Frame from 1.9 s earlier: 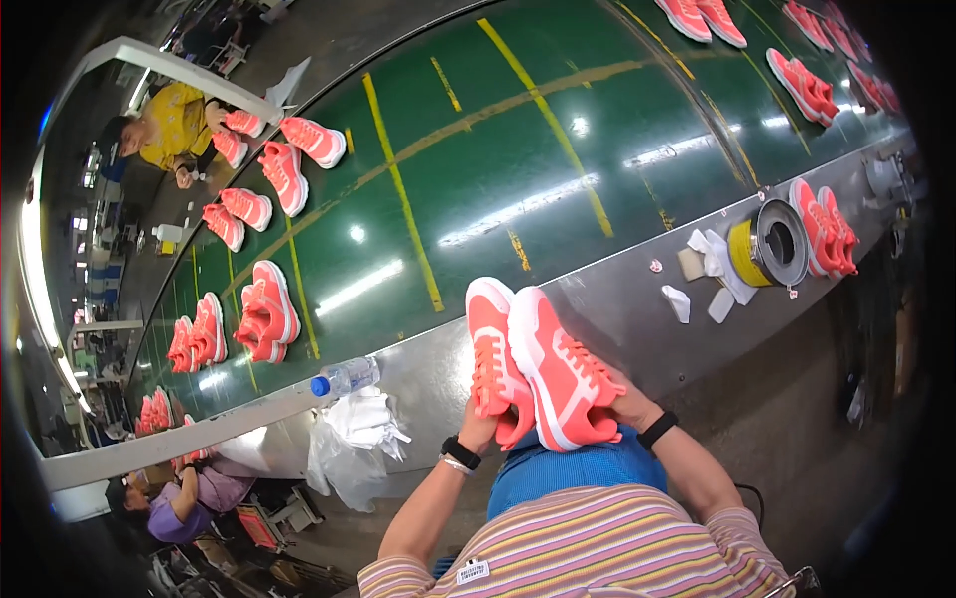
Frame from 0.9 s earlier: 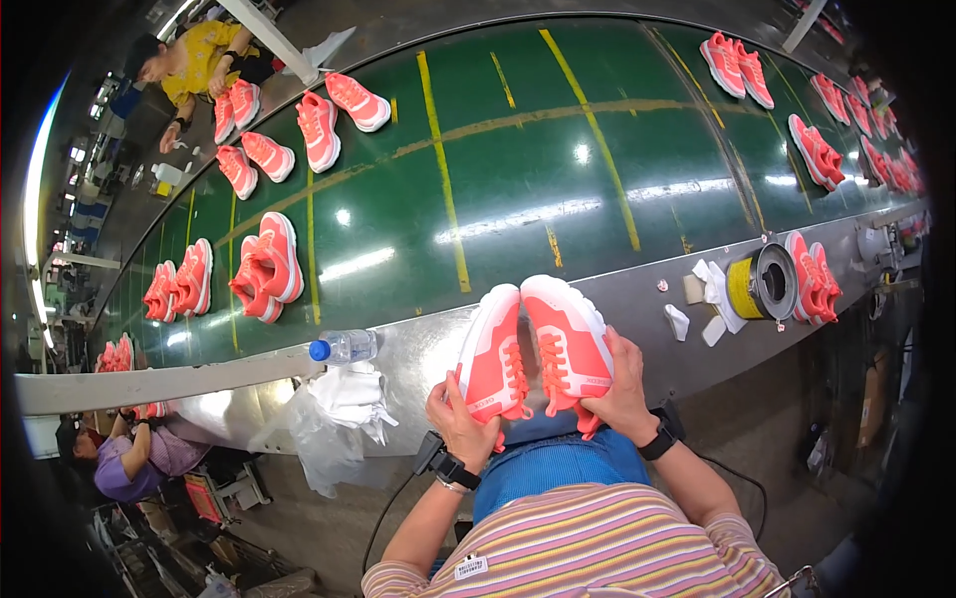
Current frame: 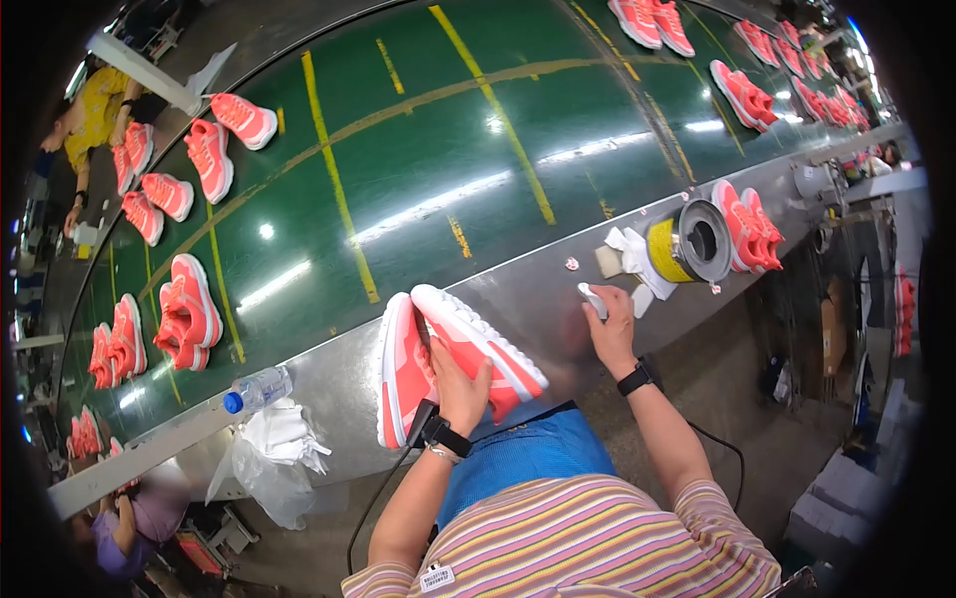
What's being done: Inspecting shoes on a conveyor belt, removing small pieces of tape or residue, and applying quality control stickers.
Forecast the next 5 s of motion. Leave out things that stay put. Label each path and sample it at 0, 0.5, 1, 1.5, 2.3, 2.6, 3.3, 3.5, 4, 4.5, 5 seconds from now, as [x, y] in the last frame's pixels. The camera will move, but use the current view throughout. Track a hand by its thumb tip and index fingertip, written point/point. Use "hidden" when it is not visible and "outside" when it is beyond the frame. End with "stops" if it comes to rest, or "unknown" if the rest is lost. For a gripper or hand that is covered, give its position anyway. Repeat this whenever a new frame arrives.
coral sneaker (left shoe): [400, 371] [400, 371] [400, 371] [400, 371] [400, 371] [412, 368] [422, 353] [414, 365] [420, 353] [415, 361] [385, 371]
coral sneaker (right shoe): [481, 347] [503, 349] [509, 349] [508, 353] [497, 350] [475, 364] [481, 369] stops
small white wiping cloth: [593, 300] [508, 308] [498, 306] [498, 295] [513, 356] [472, 340] [465, 395] [463, 410] [527, 357] [578, 311] [559, 310]
left hand: [488, 363]/[433, 335] [520, 363]/[446, 330] [529, 360]/[457, 329] [527, 362]/[453, 329] [516, 366]/[452, 332] [440, 405]/[393, 381] [395, 395]/[396, 372] [384, 399]/[391, 376] [401, 387]/[388, 363] [391, 385]/[379, 359] [353, 380]/[371, 365]
right hand: [591, 305]/[595, 289] [520, 310]/[513, 302] [501, 303]/[500, 301] [498, 297]/[498, 295] [527, 349]/[526, 347] [486, 344]/[481, 337] [416, 400]/[410, 397] [482, 404]/[482, 400] [418, 418]/[415, 412] [583, 313]/[588, 293] [507, 357]/[496, 336]

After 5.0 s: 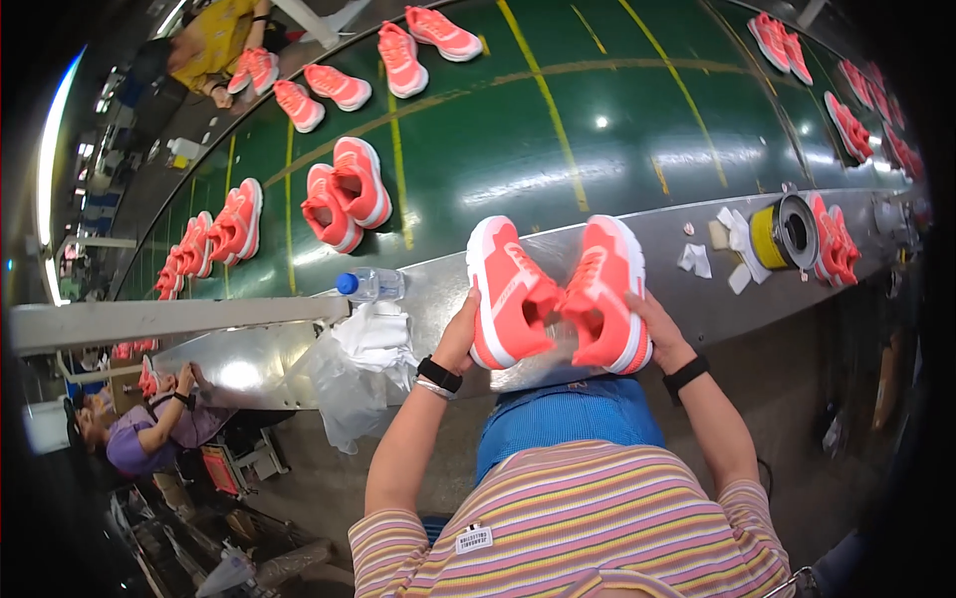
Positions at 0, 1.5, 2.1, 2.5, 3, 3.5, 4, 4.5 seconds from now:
coral sneaker (left shoe): [505, 293] [608, 80] stops
coral sneaker (right shoe): [606, 295] [647, 84] stops
coral sneaker (left shoe): [330, 209] [330, 209] [334, 200] [458, 273] [472, 298] [461, 292] stops
coral sneaker (right shoe): [361, 182] [361, 182] [375, 181] [525, 279] [543, 292] [535, 298] [537, 297] [544, 281]
small white wiping cloth: [695, 260] [695, 260] [695, 260] [695, 260] [695, 260] [695, 260] [661, 245] [570, 222]
left hand: [476, 289]/[492, 286] [554, 143]/[531, 117] [388, 230]/[358, 221] [514, 362]/[500, 344] [459, 357]/[436, 339] [449, 356]/[428, 318] [540, 315]/[505, 265] [532, 320]/[522, 267]
right hand: [626, 292]/[614, 279] [670, 123]/[674, 112] unknown

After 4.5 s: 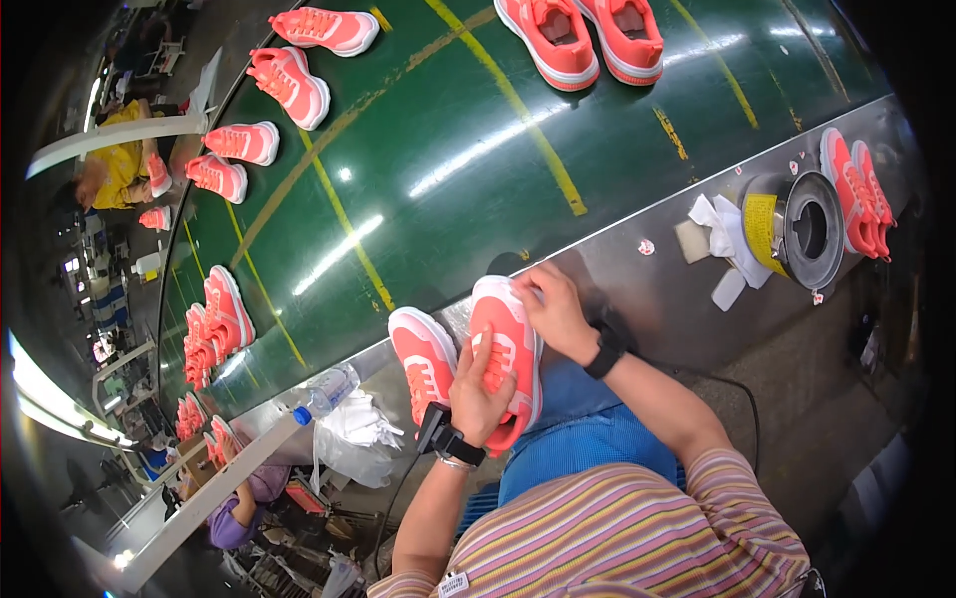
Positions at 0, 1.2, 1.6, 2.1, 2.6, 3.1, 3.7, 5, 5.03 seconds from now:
coral sneaker (left shoe): [426, 363] [443, 369] [451, 360] [440, 369] [443, 390] [433, 412] [417, 418] [425, 396] [425, 395]
coral sneaker (right shoe): [506, 356] [480, 394] [476, 421] [476, 421] [485, 427] [490, 454] [475, 434] [480, 378] [480, 377]
small white wiping cloth: [518, 284] [516, 414] [558, 423] [677, 293] [681, 303] stops
left hand: [511, 376]/[485, 325] [459, 393]/[440, 368] [463, 378]/[459, 357] [454, 382]/[447, 363] [450, 404]/[448, 386] [447, 410]/[402, 385] [450, 419]/[389, 404] [402, 368]/[436, 360] [400, 367]/[435, 359]
right hand: [521, 292]/[523, 291] [516, 397]/[533, 340] [554, 404]/[566, 376] [671, 305]/[683, 286] [549, 385]/[544, 344] [561, 403]/[575, 357] [557, 387]/[561, 349] [525, 306]/[517, 312] [525, 304]/[517, 311]

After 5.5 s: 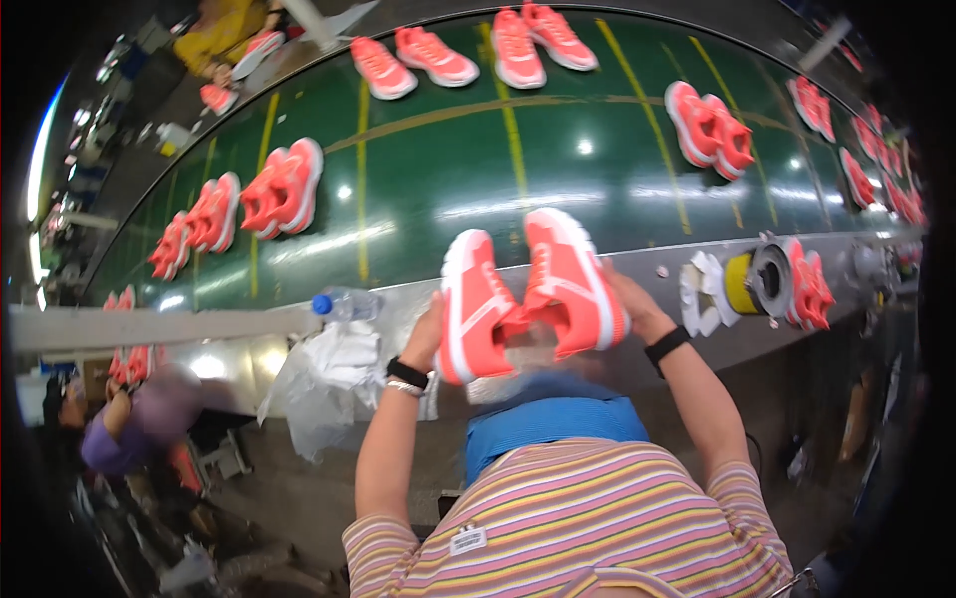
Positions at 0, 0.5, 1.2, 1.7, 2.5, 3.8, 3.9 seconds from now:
coral sneaker (left shoe): [475, 306] [471, 301] [481, 317] [481, 315] [433, 337] stops
small white wiping cloth: [690, 299] [690, 299] [692, 294] [720, 293] [401, 288] [417, 278] [426, 276]
clear plastic bottle with blue cap: [348, 305] [348, 305] [348, 305] [348, 305] [365, 298] [329, 292] [329, 295]
left hand: [434, 290]/[460, 302] [437, 282]/[463, 290] [417, 322]/[426, 320] [439, 336]/[433, 329] [385, 315]/[368, 278] [348, 304]/[325, 278] [348, 304]/[312, 283]
right hand: [602, 259]/[574, 274] [618, 255]/[590, 263] [684, 310]/[692, 306] [736, 287]/[736, 284] [420, 286]/[419, 281] [429, 276]/[424, 271] [441, 274]/[436, 269]

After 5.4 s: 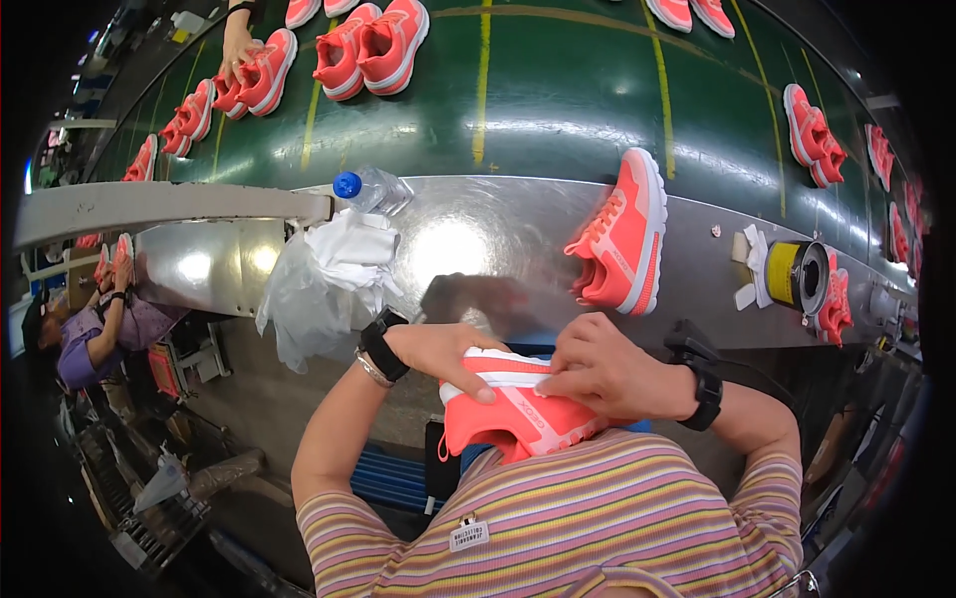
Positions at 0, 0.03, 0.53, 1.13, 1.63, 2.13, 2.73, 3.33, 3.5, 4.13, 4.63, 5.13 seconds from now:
small white wiping cloth: hidden hidden [539, 383] [566, 376] [576, 373] [585, 370] hidden hidden hidden [489, 396] [510, 384] [530, 371]
left hand: [489, 400]/[512, 367] [490, 401]/[512, 368] [485, 404]/[507, 368] [495, 404]/[516, 367] [518, 378]/[526, 365] [519, 354]/[523, 372] [530, 340]/[515, 374] [537, 351]/[537, 361] [539, 357]/[545, 362] [558, 354]/[552, 360] [556, 345]/[546, 362] [533, 344]/[527, 364]
right hand: [561, 393]/[550, 389] [568, 394]/[556, 390] [557, 391]/[553, 383] [553, 383]/[552, 376] [568, 380]/[569, 373] [568, 381]/[573, 377] [548, 387]/[552, 379] [525, 398]/[520, 391] [551, 395]/[532, 393] [528, 393]/[494, 395] [559, 393]/[527, 389] [526, 379]/[524, 371]

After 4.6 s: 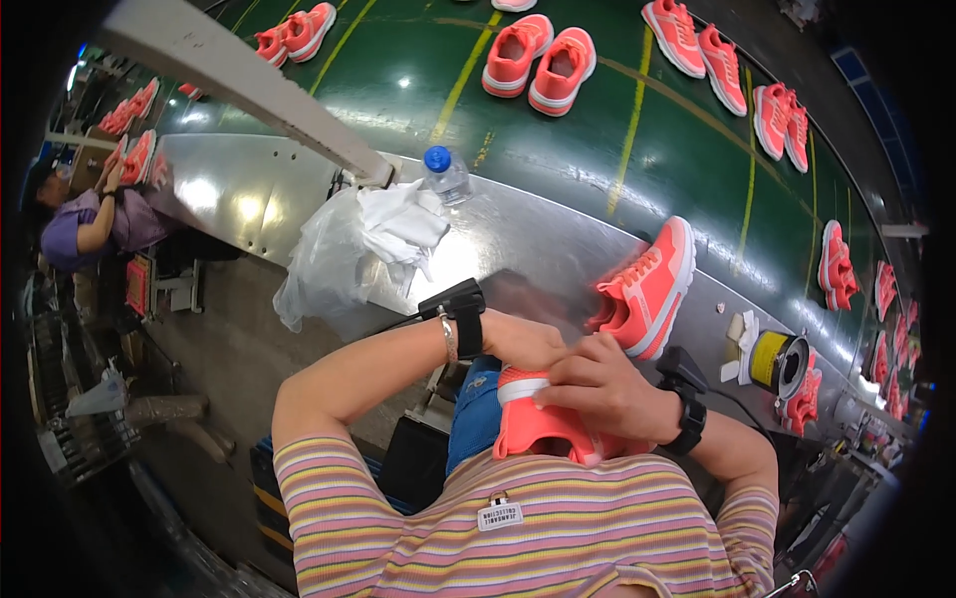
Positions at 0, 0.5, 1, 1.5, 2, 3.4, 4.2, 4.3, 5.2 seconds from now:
small white wiping cloth: [534, 388] [552, 381] [561, 382] [570, 384] [598, 389] [605, 389] [592, 393] [591, 394] [603, 387]
left hand: [575, 364]/[554, 381] [552, 360]/[533, 380] [544, 363]/[520, 387] [550, 362]/[525, 390] [541, 366]/[524, 387] [535, 372]/[524, 390] [540, 368]/[521, 393] stops
right hand: [572, 407]/[550, 396] [546, 387]/[547, 379] [563, 395]/[563, 385] [556, 394]/[559, 385] [572, 395]/[578, 388] [608, 393]/[600, 386] [574, 398]/[577, 393] [576, 399]/[580, 393] [588, 393]/[590, 385]

